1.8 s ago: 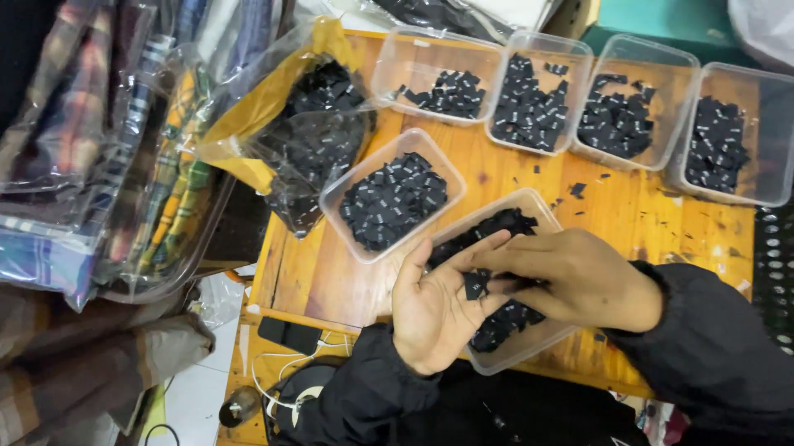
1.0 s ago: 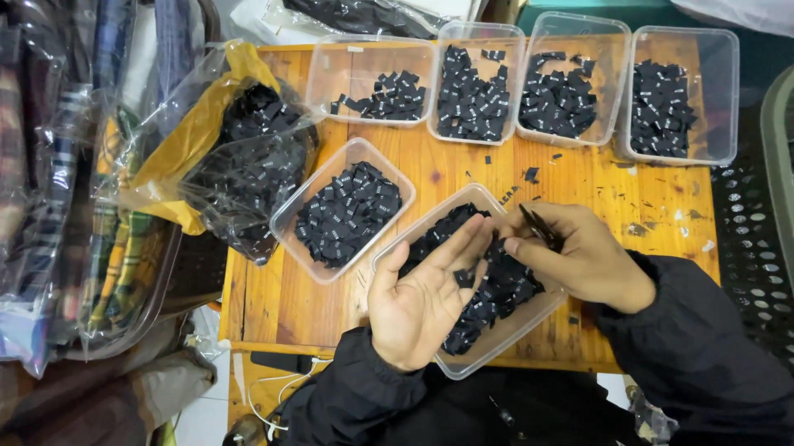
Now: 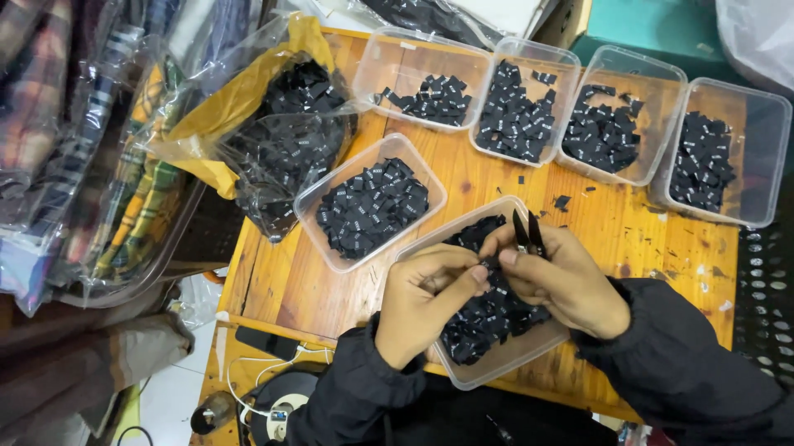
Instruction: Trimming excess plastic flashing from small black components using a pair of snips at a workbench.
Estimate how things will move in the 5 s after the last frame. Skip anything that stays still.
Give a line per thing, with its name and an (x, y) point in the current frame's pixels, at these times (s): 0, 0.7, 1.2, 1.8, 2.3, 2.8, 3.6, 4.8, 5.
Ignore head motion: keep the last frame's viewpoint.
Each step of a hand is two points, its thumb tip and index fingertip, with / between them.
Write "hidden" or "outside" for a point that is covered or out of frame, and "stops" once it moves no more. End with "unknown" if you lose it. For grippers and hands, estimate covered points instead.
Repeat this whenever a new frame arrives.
black thread snips: (528, 238) (523, 236) (515, 265) (494, 260) (492, 257) (492, 258) (524, 251) (506, 258) (506, 256)
left hand: (496, 276)/(491, 266) (488, 266)/(464, 239) (482, 258)/(481, 249) (479, 259)/(479, 251) (483, 259)/(483, 251) (482, 259)/(483, 253) (491, 264)/(486, 244) (478, 262)/(476, 252) (481, 261)/(479, 252)
right hand: (501, 256)/(485, 254) (494, 254)/(489, 254) (506, 232)/(483, 255) (494, 244)/(490, 286) (494, 239)/(497, 284) (492, 240)/(499, 287) (483, 272)/(481, 261) (509, 238)/(493, 280) (507, 236)/(499, 280)

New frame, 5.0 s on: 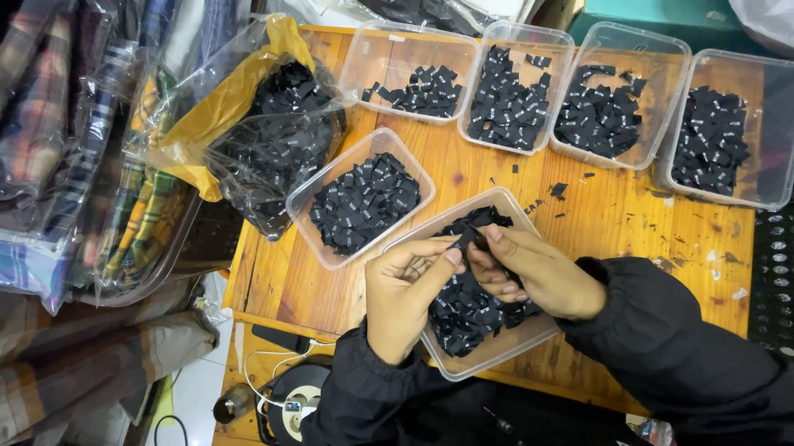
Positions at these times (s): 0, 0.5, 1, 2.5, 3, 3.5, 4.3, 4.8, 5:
black thread snips: (488, 247) (485, 245) (486, 242) (519, 234) (522, 239) (524, 233) (517, 238) (491, 263) (489, 262)
left hand: (458, 253)/(457, 244) (459, 255)/(457, 246) (451, 256)/(454, 246) (456, 289)/(461, 281) (457, 273)/(460, 261) (454, 286)/(470, 265) (463, 279)/(461, 277) (456, 268)/(459, 271) (456, 271)/(459, 271)
right hand: (488, 226)/(482, 271) (487, 225)/(491, 270) (489, 219)/(494, 265) (532, 205)/(506, 256) (488, 266)/(480, 246) (487, 253)/(480, 243) (490, 244)/(479, 248) (492, 237)/(482, 291) (492, 238)/(485, 294)

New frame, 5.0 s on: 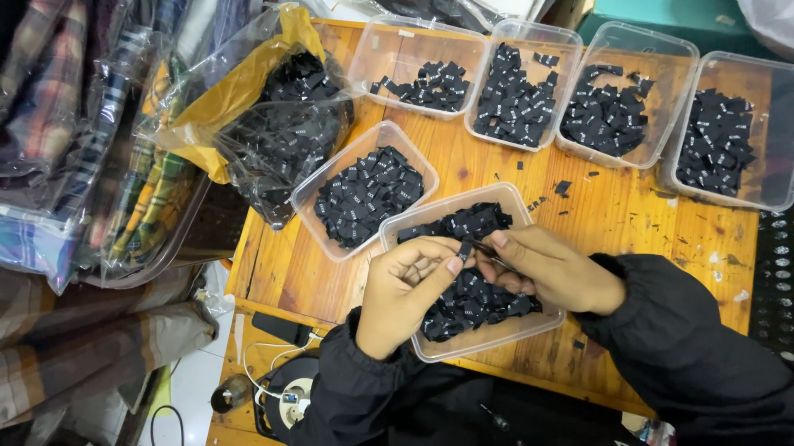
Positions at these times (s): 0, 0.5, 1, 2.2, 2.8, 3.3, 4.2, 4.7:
right hand: (496, 229)/(487, 285) (489, 231)/(498, 287) (488, 233)/(502, 288) (488, 231)/(504, 284) (486, 235)/(506, 285) (488, 232)/(506, 284) (483, 240)/(505, 289) (483, 239)/(509, 289)

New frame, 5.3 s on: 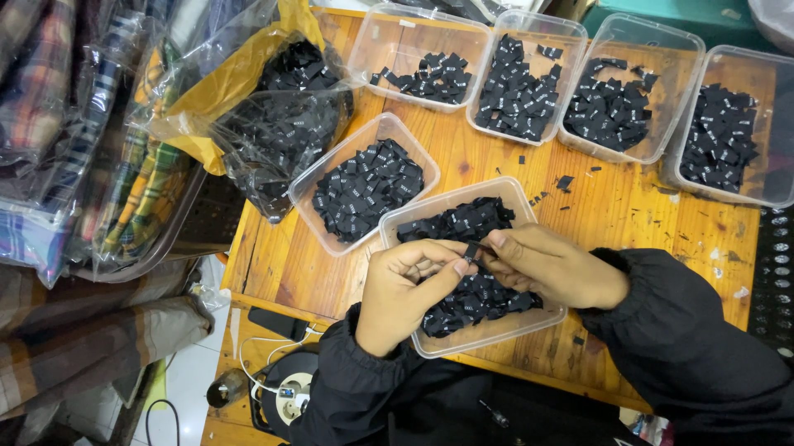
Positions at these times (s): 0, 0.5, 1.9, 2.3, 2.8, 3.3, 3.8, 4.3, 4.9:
black thread snips: (489, 251) (491, 252) (494, 246) (513, 241) (520, 236) (525, 229) (522, 232) (517, 238) (516, 235)
left hand: (467, 266)/(467, 266) (471, 265)/(470, 265) (464, 265)/(466, 262) (476, 259)/(477, 247) (479, 263)/(472, 250) (482, 266)/(476, 259) (477, 257)/(472, 244) (470, 248)/(466, 242) (486, 262)/(477, 240)
right hand: (490, 230)/(514, 282) (488, 231)/(512, 286) (495, 234)/(504, 278) (477, 265)/(476, 261) (482, 256)/(479, 256) (484, 251)/(475, 242) (481, 246)/(473, 245) (481, 268)/(476, 259) (488, 249)/(479, 252)

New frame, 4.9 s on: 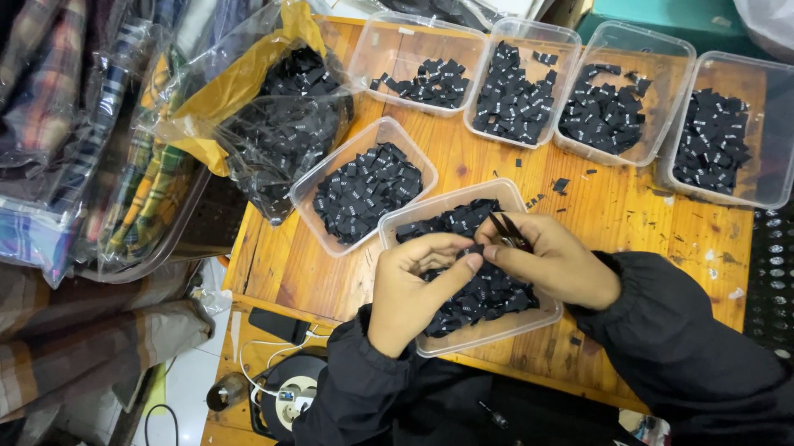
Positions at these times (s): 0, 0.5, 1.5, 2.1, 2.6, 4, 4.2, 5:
black thread snips: (511, 234) (503, 242) (483, 251) (484, 252) (482, 249) (488, 255) (488, 268) hidden
small black label piece: (473, 251) (459, 236) (463, 239) (464, 238) (466, 238) (454, 241) (437, 241) hidden
left hand: (482, 259)/(474, 239) (457, 241)/(458, 233) (473, 244)/(472, 234) (472, 244)/(471, 234) (466, 243)/(465, 236) (446, 243)/(452, 231) (434, 243)/(433, 228) (535, 109)/(540, 97)
right hand: (484, 248)/(475, 251) (498, 219)/(474, 257) (486, 234)/(480, 278) (487, 231)/(482, 276) (485, 232)/(482, 277) (485, 232)/(483, 275) (477, 248)/(477, 285) (479, 300)/(504, 324)

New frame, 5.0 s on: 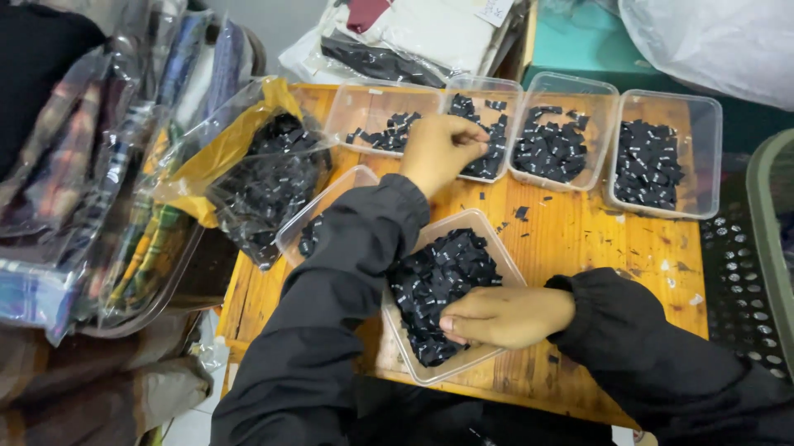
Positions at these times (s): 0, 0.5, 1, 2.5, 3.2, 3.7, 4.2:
black thread snips: hidden hidden (481, 243) (482, 244) (470, 246) (468, 251) (448, 277)
small black label piece: hidden hidden hidden (440, 264) (435, 275) (431, 261) (423, 269)
left hand: (483, 150)/(486, 140) (490, 149)/(502, 146) (451, 323)/(450, 287) (434, 267)/(444, 272) (443, 287)/(448, 282) (433, 268)/(434, 261) (436, 276)/(434, 277)
right hand: (444, 321)/(468, 342) (441, 314)/(467, 337) (484, 215)/(468, 251) (446, 254)/(448, 246) (435, 270)/(433, 259) (471, 221)/(445, 261) (438, 254)/(446, 296)

